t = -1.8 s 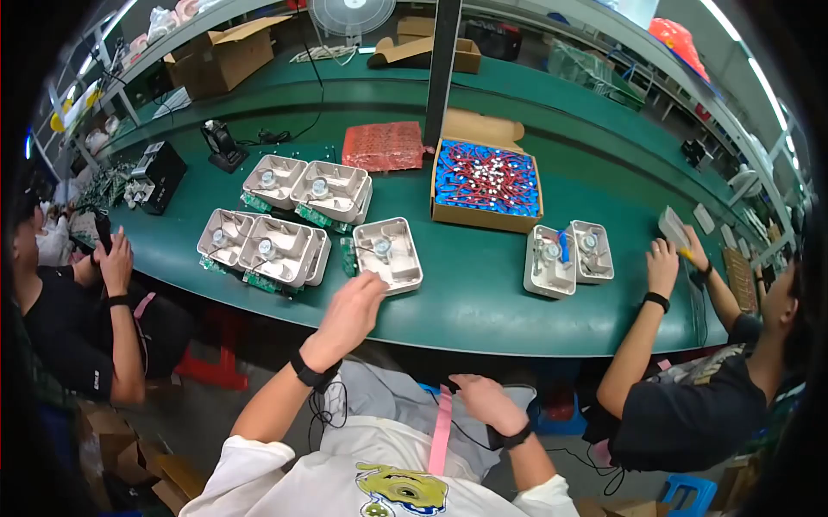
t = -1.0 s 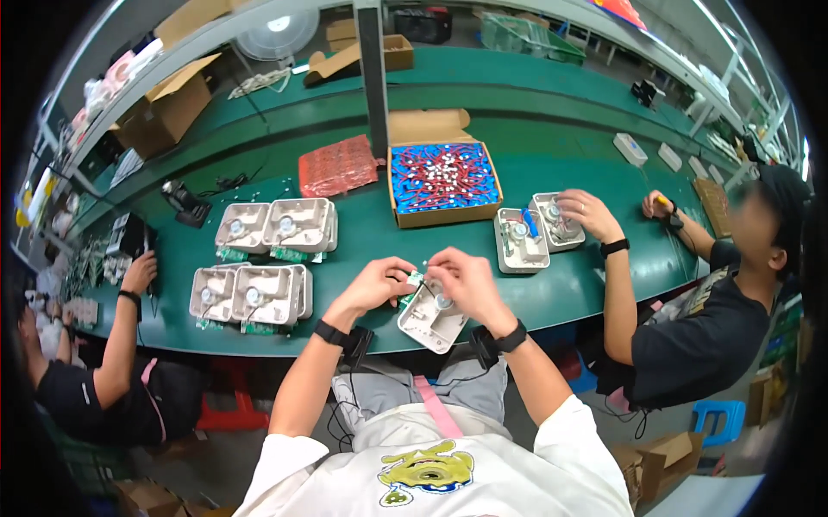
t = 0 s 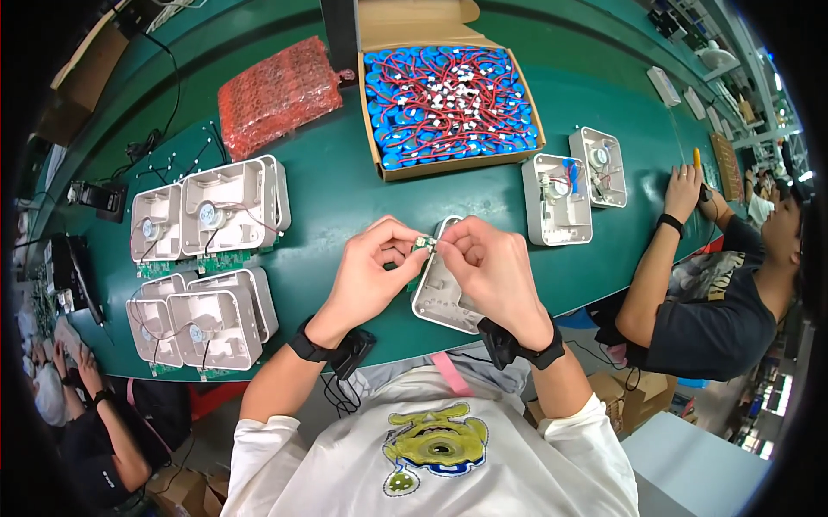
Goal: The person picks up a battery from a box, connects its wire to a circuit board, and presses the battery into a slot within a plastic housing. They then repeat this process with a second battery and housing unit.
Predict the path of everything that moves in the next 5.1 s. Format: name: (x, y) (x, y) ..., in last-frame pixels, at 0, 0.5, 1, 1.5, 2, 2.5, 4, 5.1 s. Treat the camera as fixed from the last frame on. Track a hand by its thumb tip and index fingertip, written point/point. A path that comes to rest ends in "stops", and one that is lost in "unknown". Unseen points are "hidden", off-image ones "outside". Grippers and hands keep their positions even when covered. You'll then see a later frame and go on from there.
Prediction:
small green circuit board: (422, 244) (427, 252) (404, 250) (388, 233) (383, 227) (383, 227) (398, 247) (419, 253)
left hand: (423, 257)/(423, 242) (423, 261)/(425, 249) (408, 255)/(405, 242) (399, 241)/(393, 215) (329, 431)/(323, 428) (318, 383)/(319, 378) (410, 253)/(397, 226) (430, 259)/(430, 240)
right hand: (443, 244)/(448, 245) (445, 252)/(446, 250) (478, 255)/(483, 244) (562, 235)/(558, 229) (571, 378)/(577, 369) (571, 372)/(567, 372) (531, 199)/(530, 185) (572, 215)/(560, 202)

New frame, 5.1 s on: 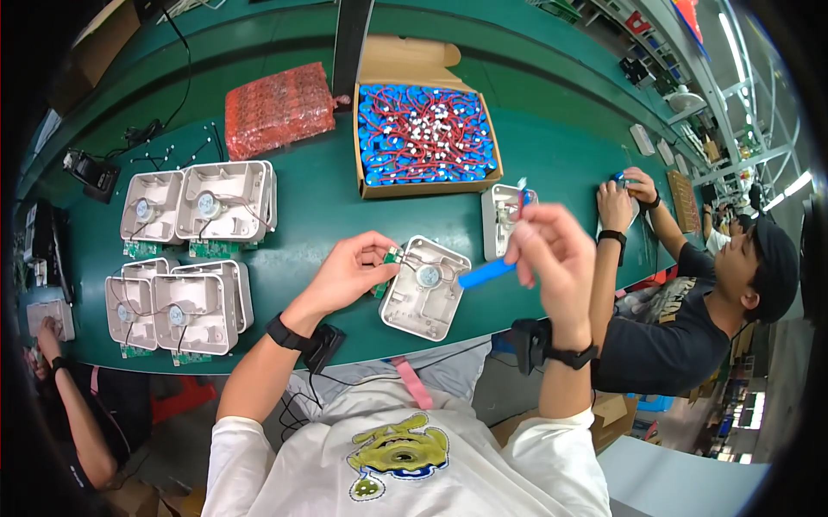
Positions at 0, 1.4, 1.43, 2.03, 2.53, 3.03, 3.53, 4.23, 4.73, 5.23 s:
white plastic housing with speaker: (424, 288) (424, 288) (424, 288) (424, 288) (424, 288) (424, 288) (438, 291) (499, 223) (507, 221) (507, 221)
blue battery with red wire: (486, 273) hidden hidden hidden hidden hidden (507, 196) stops
small green circuit board: (387, 266) (404, 258) (403, 259) (405, 256) (405, 260) (407, 268) (408, 300) hidden hidden hidden
left hand: (397, 271)/(398, 255) (399, 268)/(403, 259) (399, 268)/(403, 259) (402, 268)/(404, 258) (401, 266)/(403, 257) (399, 276)/(408, 260) (408, 301)/(411, 282) (436, 427)/(434, 422) outside (101, 348)/(100, 341)
right hand: (521, 227)/(512, 217) (412, 266)/(417, 261) (412, 266)/(416, 262) (436, 261)/(431, 257) (415, 264)/(418, 266) (420, 266)/(422, 271) (421, 345)/(441, 308) (485, 256)/(514, 225) (447, 305)/(454, 281) (271, 297)/(235, 239)

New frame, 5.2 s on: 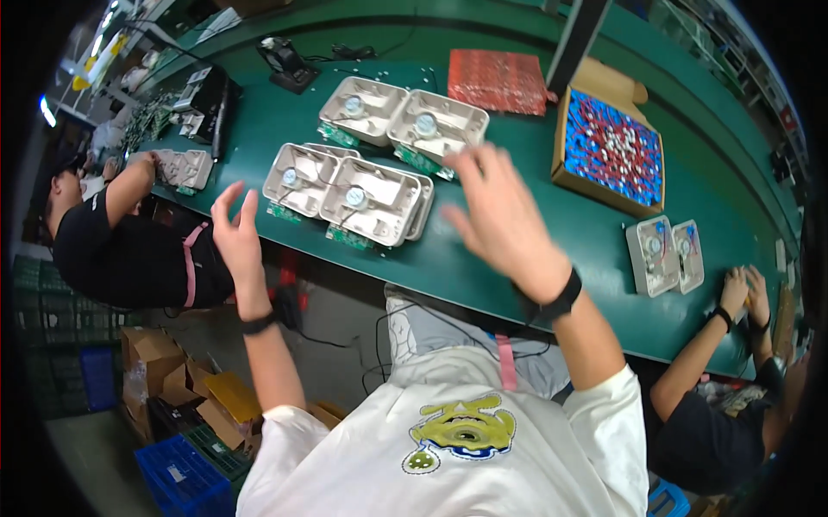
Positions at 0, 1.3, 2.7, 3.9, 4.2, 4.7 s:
white plastic housing with speaker: (370, 202) (559, 263) (598, 282) stops
white plastic housing with speaker: (420, 207) (550, 275) hidden hidden hidden hidden
stack of white plastic housings: (300, 178) (475, 213) stops
small green circuit board: (349, 238) (531, 300) (569, 257) (582, 260) (585, 262) (588, 263)
left hand: (250, 188)/(250, 183) (433, 207)/(426, 195) (573, 260)/(572, 242) (571, 266)/(575, 250) stops
right hand: (454, 218)/(451, 154) (552, 315)/(578, 274) (645, 244)/(634, 223) (604, 265)/(600, 267) (594, 267)/(596, 270) (593, 270)/(592, 272)

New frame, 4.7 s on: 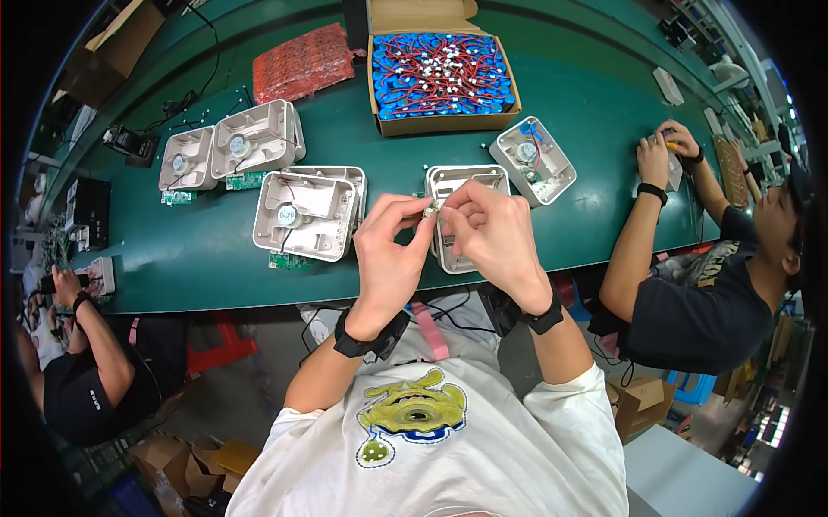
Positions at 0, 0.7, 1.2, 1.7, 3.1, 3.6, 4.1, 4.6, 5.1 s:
blue battery with red wire: hidden hidden hidden hidden (500, 184) (489, 180) (479, 177) stops
small green circuit board: (431, 209) (431, 213) (422, 206) (417, 193) (420, 199) (423, 192) (434, 200) (437, 204) (462, 198)
left hand: (429, 217)/(428, 200) (429, 221)/(429, 204) (419, 213)/(419, 196) (414, 197)/(416, 182) (419, 195)/(419, 181) (425, 196)/(420, 184) (432, 204)/(430, 190) (447, 203)/(445, 188) (446, 205)/(449, 193)
right hand: (450, 211)/(452, 212) (449, 213)/(451, 214) (464, 191)/(462, 181) (487, 107)/(488, 106) (498, 138)/(481, 134) (454, 208)/(449, 208) (458, 206)/(455, 200) (473, 209)/(464, 201) (481, 206)/(465, 196)

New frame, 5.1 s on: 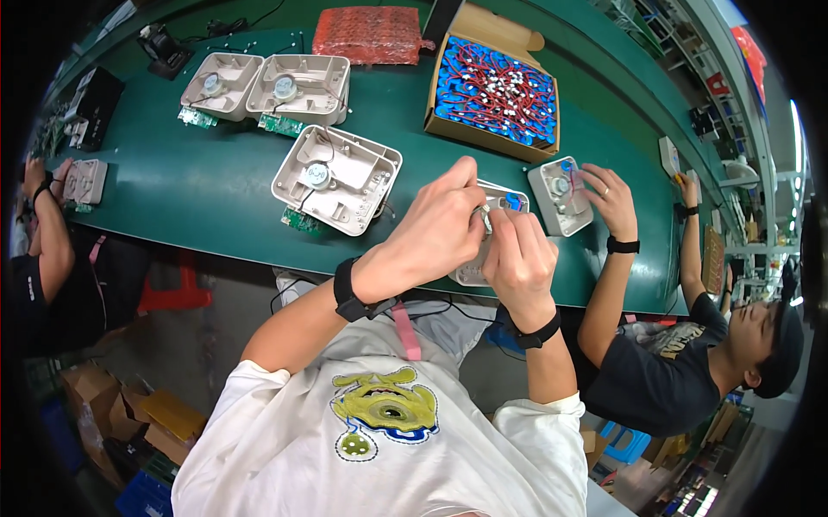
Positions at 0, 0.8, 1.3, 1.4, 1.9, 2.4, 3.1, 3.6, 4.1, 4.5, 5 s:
white plastic housing with speaker: (486, 233) (486, 233) (558, 216) (561, 214) (568, 212) stops
blue battery with red wire: (514, 202) (507, 223) (577, 226) (577, 222) stops
small green circuit board: (483, 212) (459, 209) (506, 204) (515, 203) (561, 199) stops
left hand: (472, 214)/(478, 205) (473, 216)/(471, 193) (440, 234)/(436, 205) (439, 224)/(435, 197) (436, 211)/(432, 197) (432, 215)/(429, 203) (432, 220)/(430, 206) (432, 221)/(430, 208) (437, 222)/(434, 207) (443, 233)/(439, 218) (442, 232)/(439, 219)
right hand: (503, 225)/(495, 212) (453, 276)/(520, 225) (533, 242)/(588, 219) (539, 235)/(587, 213) (459, 245)/(448, 228) (502, 215)/(484, 200) (501, 223)/(496, 207) (508, 218)/(505, 203) (497, 220)/(500, 209) (465, 221)/(468, 212) (462, 231)/(461, 224)

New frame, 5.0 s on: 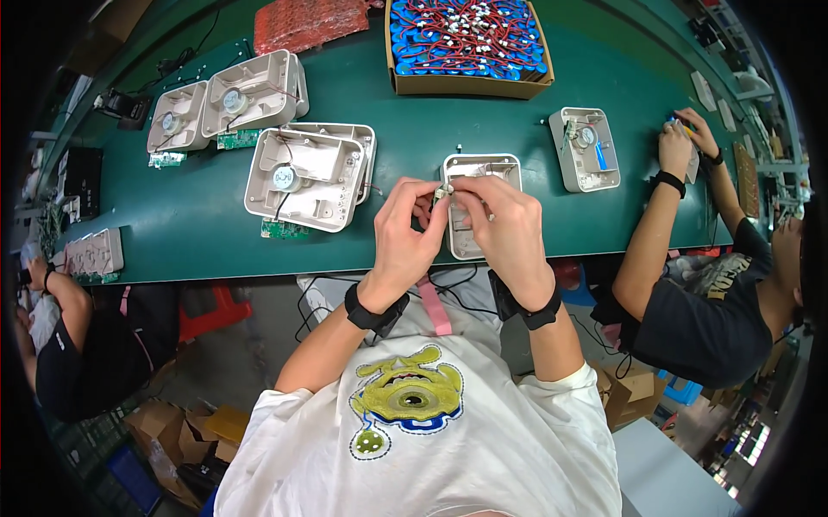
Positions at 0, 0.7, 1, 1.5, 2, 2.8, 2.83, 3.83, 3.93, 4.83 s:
blue battery with red wire: hidden hidden hidden hidden hidden (519, 74) (524, 72) (501, 170) (503, 170) hidden
right hand: (465, 195)/(461, 187) (488, 179)/(486, 174) (479, 182)/(481, 181) (461, 189)/(465, 192) (473, 176)/(472, 173) (534, 64)/(540, 62) (541, 62)/(545, 60) (521, 136)/(514, 131) (522, 135)/(511, 132) (486, 186)/(480, 183)

